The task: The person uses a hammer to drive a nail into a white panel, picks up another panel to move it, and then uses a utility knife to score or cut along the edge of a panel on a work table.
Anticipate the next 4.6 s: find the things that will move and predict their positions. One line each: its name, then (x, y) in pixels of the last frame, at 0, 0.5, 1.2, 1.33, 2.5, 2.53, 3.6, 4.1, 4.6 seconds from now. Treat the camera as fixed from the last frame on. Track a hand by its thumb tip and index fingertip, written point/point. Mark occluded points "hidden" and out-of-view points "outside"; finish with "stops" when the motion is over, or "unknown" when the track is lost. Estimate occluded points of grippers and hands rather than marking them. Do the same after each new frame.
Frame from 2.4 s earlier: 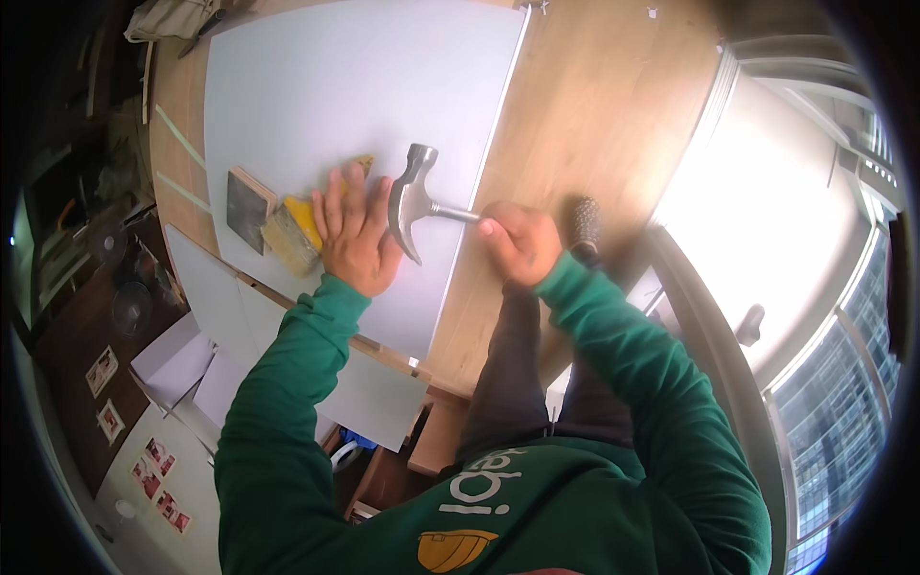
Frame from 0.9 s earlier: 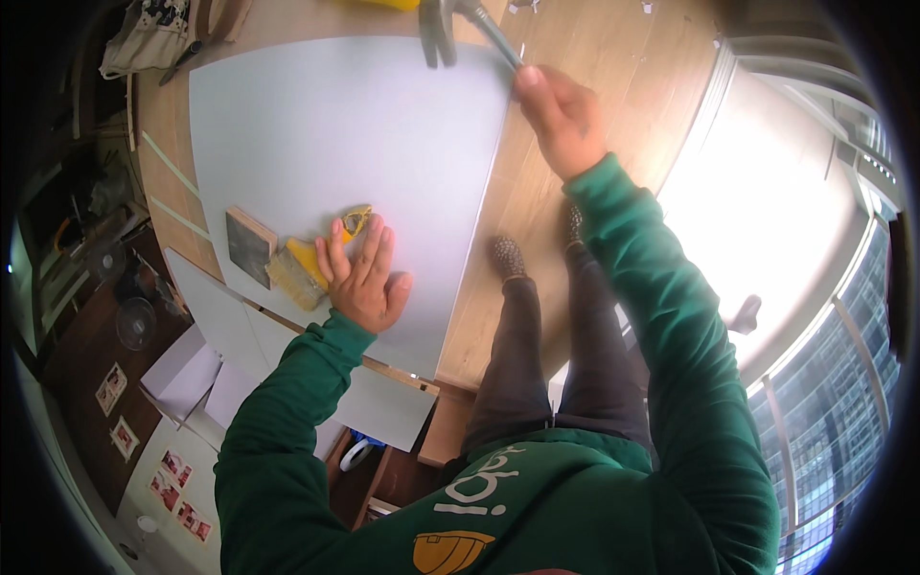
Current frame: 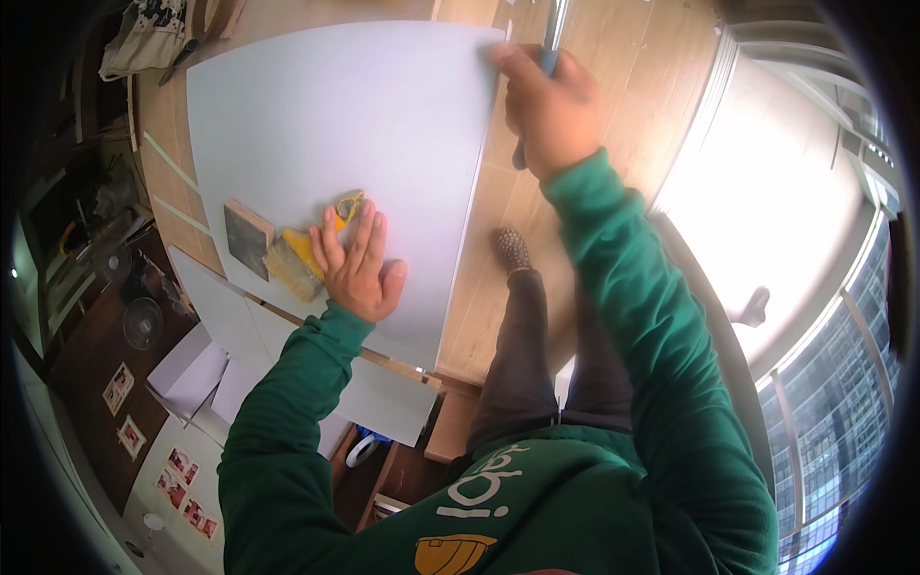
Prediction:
claw hammer with blue grip: (553, 40) (563, 50) (633, 145) (651, 172) (618, 148) (617, 148) (598, 262) (597, 299) (641, 327)
right hand: (505, 54)/(510, 66) (502, 67)/(511, 70) (592, 156)/(593, 142) (613, 184)/(608, 170) (582, 136)/(551, 142) (584, 137)/(552, 143) (598, 246)/(587, 250) (607, 282)/(607, 289) (661, 280)/(668, 301)

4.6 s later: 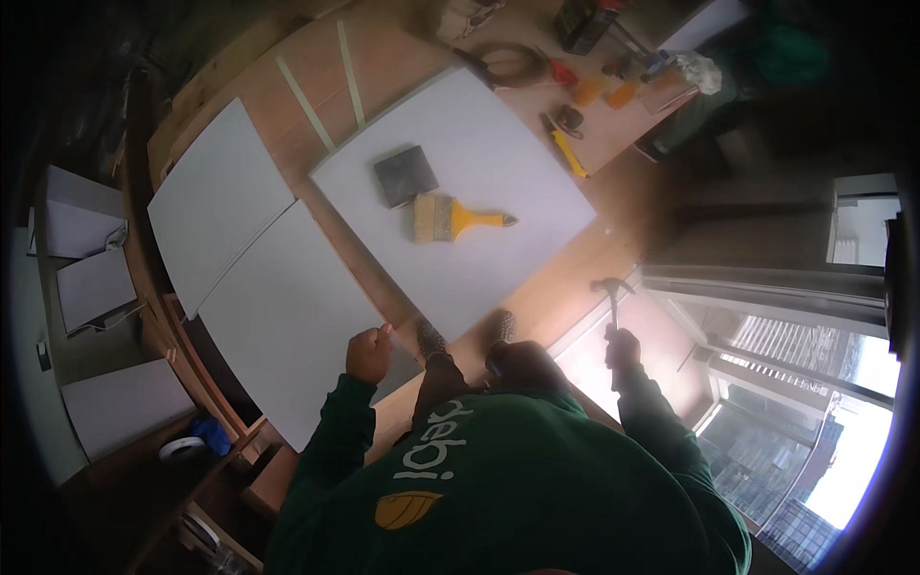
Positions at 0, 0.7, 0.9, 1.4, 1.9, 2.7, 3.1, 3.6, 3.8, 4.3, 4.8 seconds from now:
claw hammer with blue grip: (614, 325) (616, 159) (615, 149) (611, 158) (610, 150) stops
white laminated panel: (292, 319) (292, 319) (292, 319) (292, 319) (292, 319) (292, 319) (305, 331) (291, 359) (282, 370) (277, 374) (273, 369)
left hand: (386, 329)/(386, 343) (488, 300)/(472, 300) (474, 304)/(470, 329) (481, 297)/(479, 322) (473, 369)/(478, 386) (372, 386)/(378, 376) (387, 362)/(386, 349) (367, 400)/(371, 386) (354, 418)/(353, 403) (327, 424)/(323, 409) (304, 420)/(304, 407)
right hand: (608, 327)/(608, 339) (603, 173)/(608, 175) (608, 160)/(610, 162) (608, 154)/(609, 151) (563, 179)/(568, 184) (502, 314)/(503, 307) (471, 308)/(474, 302) (388, 283)/(392, 281) (357, 269)/(366, 271) (326, 263)/(322, 288) (336, 249)/(336, 278)

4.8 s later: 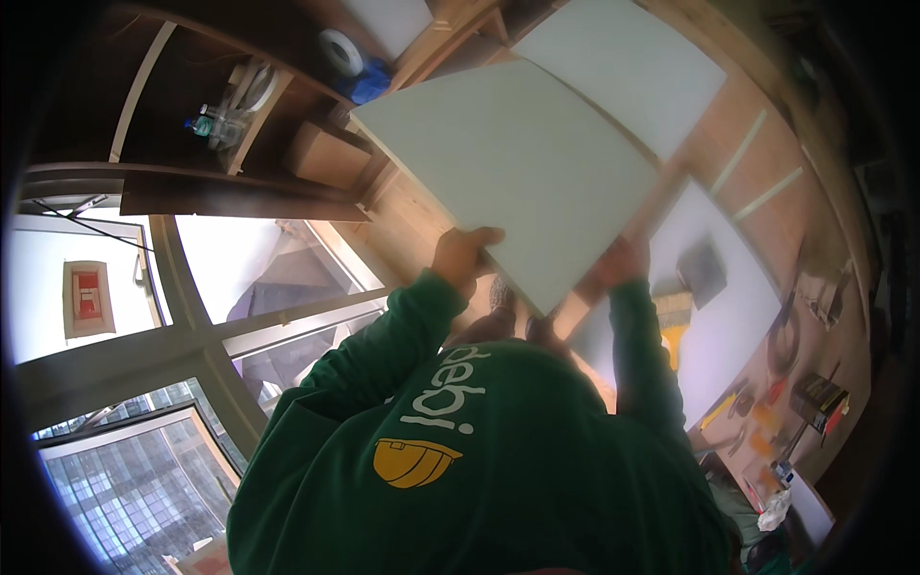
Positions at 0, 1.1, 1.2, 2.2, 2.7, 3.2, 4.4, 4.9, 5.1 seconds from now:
white laminated panel: (515, 172) (348, 219) (327, 223) (363, 276) (351, 268) (361, 275) (378, 288) (368, 284) (358, 273)
left hand: (495, 232)/(501, 225) (259, 243)/(279, 234) (239, 244)/(262, 230) (356, 289)/(357, 287) (348, 284)/(347, 287) (367, 293)/(366, 300) (380, 319)/(373, 324) (387, 308)/(388, 314) (389, 294)/(387, 295)
right hand: (642, 228)/(608, 224) (493, 229)/(458, 244) (480, 233)/(445, 258) (561, 334)/(561, 337) (558, 326)/(559, 330) (560, 320)/(561, 327) (546, 322)/(555, 325) (559, 353)/(571, 360) (565, 371)/(576, 378)

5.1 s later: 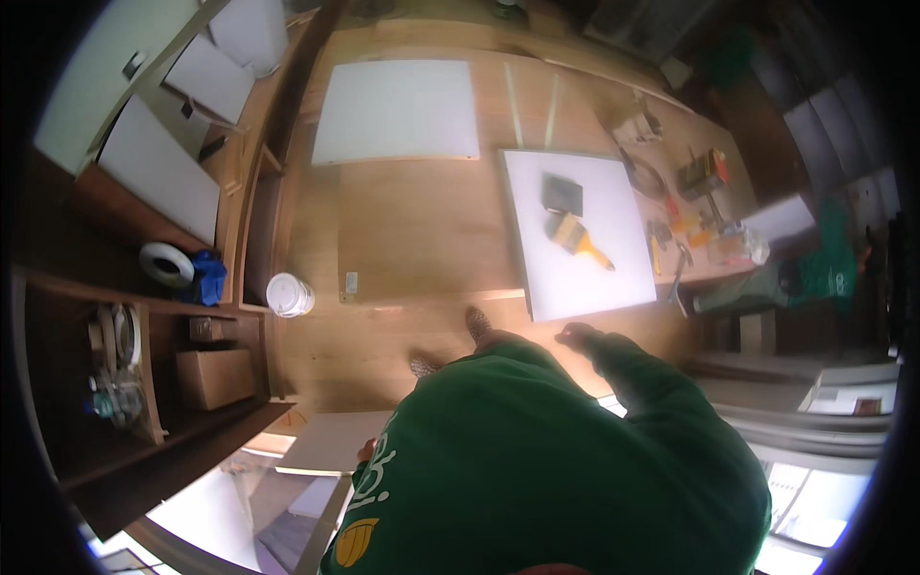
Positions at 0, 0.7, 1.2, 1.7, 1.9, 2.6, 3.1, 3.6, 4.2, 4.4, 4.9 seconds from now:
yellow paintbrush: (579, 241) (579, 241) (582, 244) (653, 227) (652, 222) (653, 211) stops
dark sanding block: (562, 196) (562, 196) (562, 196) (562, 196) (562, 196) (583, 189) (657, 232) stops
left hand: (373, 434)/(371, 437) (350, 404)/(339, 380) (399, 408)/(395, 412) (436, 406)/(422, 403) (444, 406)/(427, 403) (475, 439)/(458, 436) (468, 355)/(461, 372) (510, 308)/(498, 320) (522, 310)/(507, 313) (524, 311)/(503, 318) (520, 308)/(500, 315)
right hand: (552, 337)/(560, 336) (577, 322)/(582, 318) (585, 265)/(586, 252) (647, 245)/(655, 236) (646, 236)/(656, 228) (581, 216)/(584, 178) (644, 245)/(661, 226) (641, 288)/(640, 296) (632, 294)/(636, 283) stops

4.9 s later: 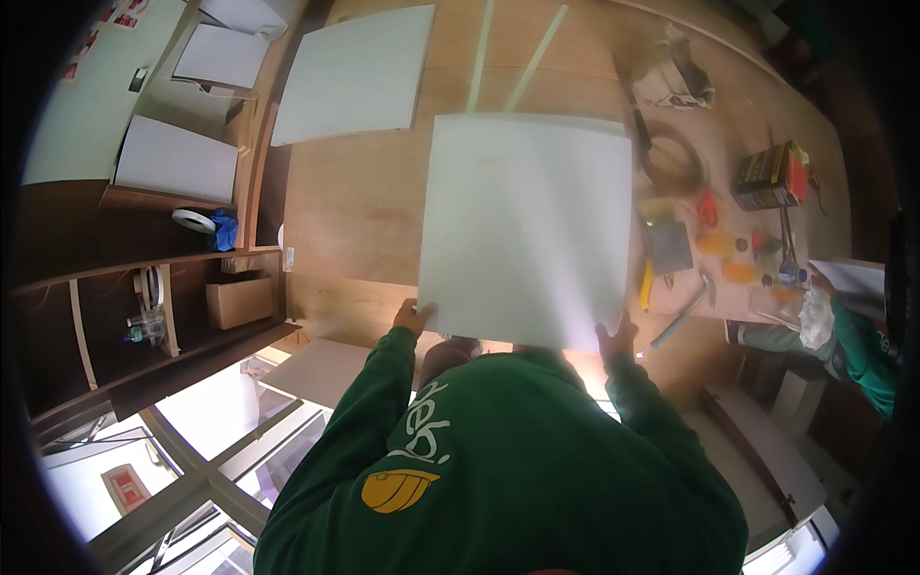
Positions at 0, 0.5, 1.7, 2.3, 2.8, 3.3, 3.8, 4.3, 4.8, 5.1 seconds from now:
white laminated panel: (526, 230) (526, 233) (528, 230) (462, 152) (294, 144) (313, 173) (319, 189) (321, 189) (277, 197) (255, 206)
left hand: (436, 305)/(421, 304) (434, 303)/(424, 300) (438, 218)/(422, 227) (327, 187)/(316, 209) (207, 195)/(212, 189) (223, 206)/(224, 198) (232, 214)/(231, 202) (234, 273)/(238, 264) (193, 215)/(181, 202) (201, 214)/(187, 197)
right hand: (600, 326)/(626, 308) (607, 319)/(629, 307) (624, 220)/(638, 236) (652, 178)/(634, 178) (414, 153)/(410, 136) (398, 170)/(409, 158) (417, 184)/(425, 172) (418, 187)/(417, 177) (400, 186)/(400, 187) (496, 267)/(486, 274)

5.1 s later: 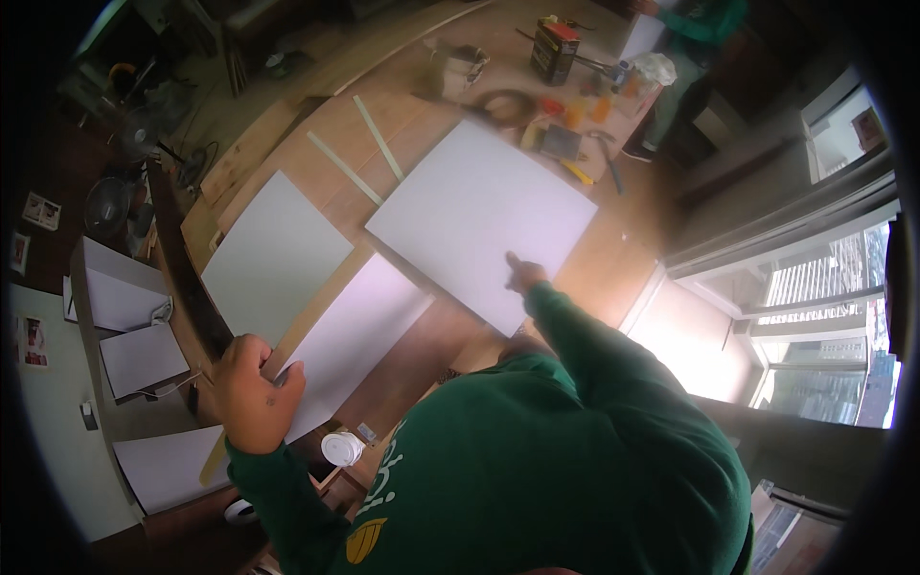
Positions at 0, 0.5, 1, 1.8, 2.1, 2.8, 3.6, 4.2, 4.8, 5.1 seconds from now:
white laminated panel: (331, 345) (359, 330) (345, 332) (340, 309) (350, 330) stops
yellow utility knife: (576, 170) (576, 170) (572, 175) (574, 206) (494, 297) (455, 310) (451, 311) (461, 318) (457, 318) (464, 315)
left hand: (293, 371)/(269, 360) (275, 392)/(254, 376) (261, 381)/(238, 365) (268, 357)/(246, 338) (296, 364)/(277, 347) (295, 362)/(269, 357) (291, 362)/(266, 362) (289, 368)/(271, 356) stops
right hand: (506, 256)/(504, 271) (558, 211)/(562, 217) (571, 191)/(577, 181) (578, 214)/(575, 220) (502, 305)/(499, 316) (455, 317)/(459, 316) (451, 319)/(456, 316) (462, 328)/(467, 330) stops

